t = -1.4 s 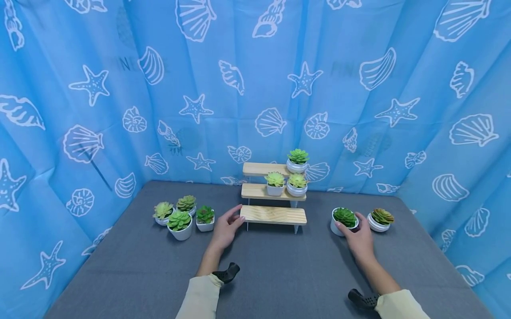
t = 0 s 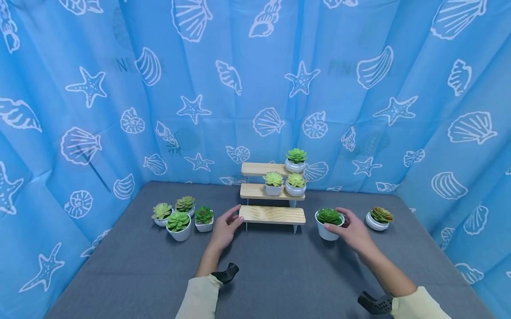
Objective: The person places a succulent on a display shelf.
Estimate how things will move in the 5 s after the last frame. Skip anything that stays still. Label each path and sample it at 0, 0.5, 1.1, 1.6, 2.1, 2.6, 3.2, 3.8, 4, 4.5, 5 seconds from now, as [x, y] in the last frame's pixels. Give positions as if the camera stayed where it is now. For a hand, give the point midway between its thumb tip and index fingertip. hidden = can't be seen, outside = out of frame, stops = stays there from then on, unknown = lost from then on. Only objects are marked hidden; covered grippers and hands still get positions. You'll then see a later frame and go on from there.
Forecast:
dark green succulent in round white pot: [329, 223] [320, 218] [306, 212] [301, 211] [295, 211] [291, 211] [282, 210] [277, 208] stops
right hand: [336, 217] [326, 212] [314, 207] [310, 206] [304, 207] [298, 207] [290, 206] [287, 205] [286, 205] [293, 206] [309, 216]

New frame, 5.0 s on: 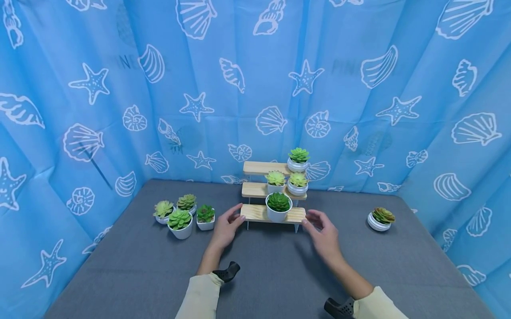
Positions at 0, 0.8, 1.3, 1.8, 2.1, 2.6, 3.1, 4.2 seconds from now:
right hand: [311, 215] [336, 230] [353, 228] [371, 221] [379, 215] [388, 211] [393, 212] [393, 218]

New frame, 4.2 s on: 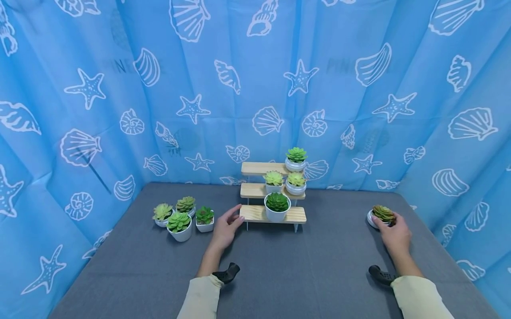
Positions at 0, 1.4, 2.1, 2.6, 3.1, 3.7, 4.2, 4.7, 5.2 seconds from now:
reddish succulent in ribbed white pot: [381, 218] [363, 224] [344, 227] [328, 220] [313, 213] [301, 209] stops
right hand: [391, 216] [371, 223] [351, 225] [334, 217] [318, 210] [306, 207] [304, 206] [305, 207] [306, 211]

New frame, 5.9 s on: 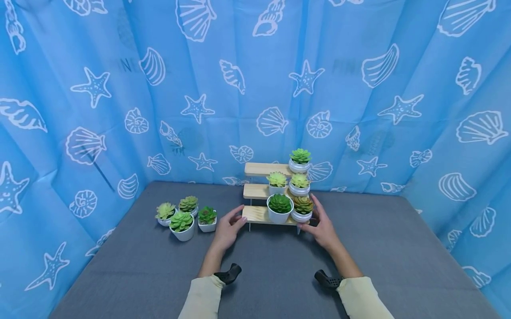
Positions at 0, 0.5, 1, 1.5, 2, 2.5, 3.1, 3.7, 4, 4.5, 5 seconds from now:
left hand: [250, 211] [250, 211] [250, 211] [245, 206] [229, 194] [212, 193] [186, 224] [174, 233] [178, 233] [182, 227] [184, 222]

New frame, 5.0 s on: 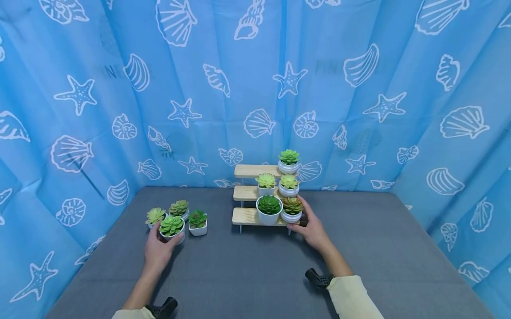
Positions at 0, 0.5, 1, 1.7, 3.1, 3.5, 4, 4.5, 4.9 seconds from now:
light green succulent in round white pot: [172, 229] [173, 231] [175, 239] [193, 235] [230, 214] [238, 210] [243, 207] stops
left hand: [174, 227] [176, 228] [179, 235] [197, 232] [235, 211] [242, 205] [247, 203] [248, 202] [243, 205]

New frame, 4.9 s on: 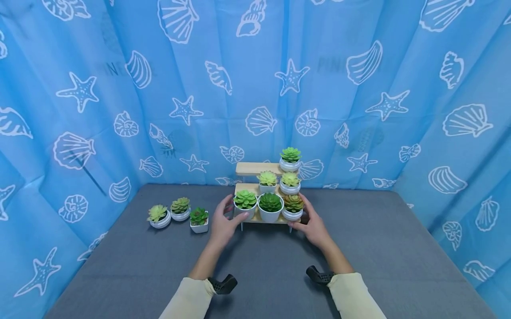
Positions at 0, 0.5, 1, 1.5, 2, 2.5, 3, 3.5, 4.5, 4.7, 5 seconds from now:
green succulent in square white pot: [199, 220] [199, 220] [199, 220] [199, 220] [199, 220] [199, 219] [199, 217] [198, 217] [207, 211] [209, 205] [213, 195]
left hand: [244, 203] [235, 214] [226, 223] [212, 228] [201, 227] [200, 223] [203, 218] [201, 220] [207, 211] [209, 205] [213, 195]

